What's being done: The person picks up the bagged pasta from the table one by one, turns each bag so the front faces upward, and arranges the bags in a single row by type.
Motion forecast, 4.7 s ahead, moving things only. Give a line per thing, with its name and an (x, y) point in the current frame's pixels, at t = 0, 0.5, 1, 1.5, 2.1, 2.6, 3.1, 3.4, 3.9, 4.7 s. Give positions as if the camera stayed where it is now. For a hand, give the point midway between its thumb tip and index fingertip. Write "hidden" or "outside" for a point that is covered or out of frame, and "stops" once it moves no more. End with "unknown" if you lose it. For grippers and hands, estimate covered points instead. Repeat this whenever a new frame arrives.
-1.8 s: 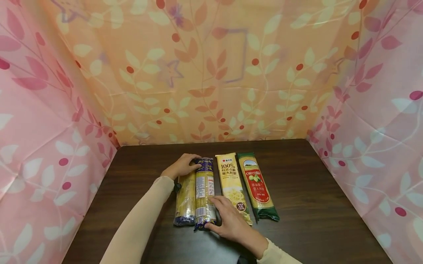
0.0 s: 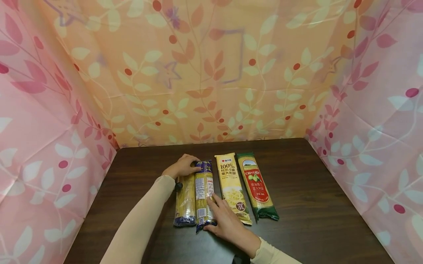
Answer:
yellow spaghetti bag with dark blue ends and emblem: (204, 194) (204, 194) (205, 192) (207, 189) (208, 186) (209, 184) (213, 182) stops
left hand: (200, 166) (196, 166) (196, 165) (198, 165) (197, 161) (197, 159) (197, 157) (196, 156) stops
right hand: (203, 214) (204, 213) (205, 211) (207, 207) (213, 200) (213, 199) (221, 193) (224, 190) (226, 188) (223, 190)

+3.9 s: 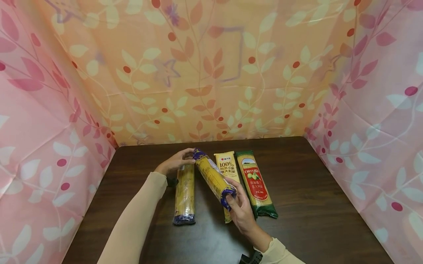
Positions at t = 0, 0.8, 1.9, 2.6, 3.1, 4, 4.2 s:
yellow spaghetti bag with dark blue ends and emblem: (215, 178) (212, 178) (210, 185) stops
left hand: (194, 155) (194, 152) (197, 153) (199, 155) (202, 155) stops
right hand: (225, 187) (222, 189) (216, 199) (214, 203) (212, 204) stops

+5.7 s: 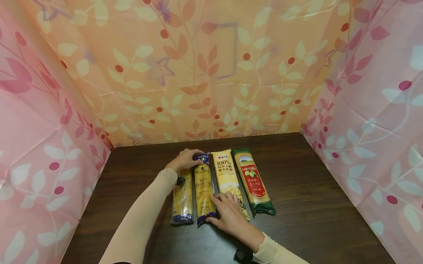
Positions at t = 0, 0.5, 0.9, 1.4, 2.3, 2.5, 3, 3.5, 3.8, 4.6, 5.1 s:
left hand: (203, 159) (203, 158) (202, 157) (190, 155) (182, 159) (182, 160) (182, 160) (181, 161) (181, 161) (181, 161) (176, 157)
right hand: (207, 209) (209, 211) (209, 212) (204, 207) (185, 208) (183, 208) (182, 210) (181, 210) (181, 209) stops

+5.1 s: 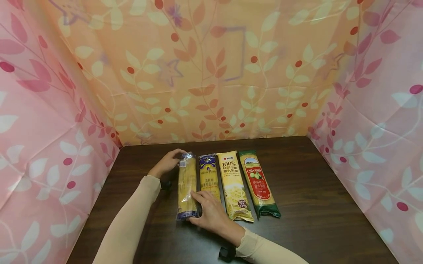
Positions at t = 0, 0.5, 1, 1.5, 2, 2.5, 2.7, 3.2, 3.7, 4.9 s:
clear spaghetti bag with blue center label: (187, 186) (191, 182) (193, 180) (195, 178) (196, 179) (195, 179) (195, 179) (196, 181) (196, 182) (199, 178)
right hand: (188, 206) (194, 203) (197, 200) (200, 197) (201, 197) (200, 200) (201, 198) (200, 199) (200, 205) (203, 196)

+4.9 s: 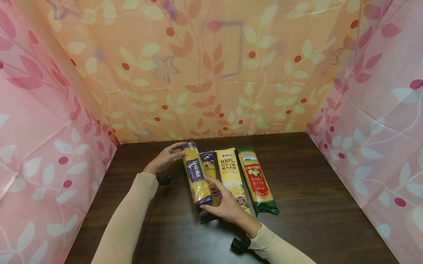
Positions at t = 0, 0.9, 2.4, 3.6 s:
clear spaghetti bag with blue center label: (197, 176) (191, 179) (185, 186) (186, 187)
left hand: (184, 148) (183, 151) (183, 157) (184, 158)
right hand: (201, 194) (193, 202) (185, 210) (185, 211)

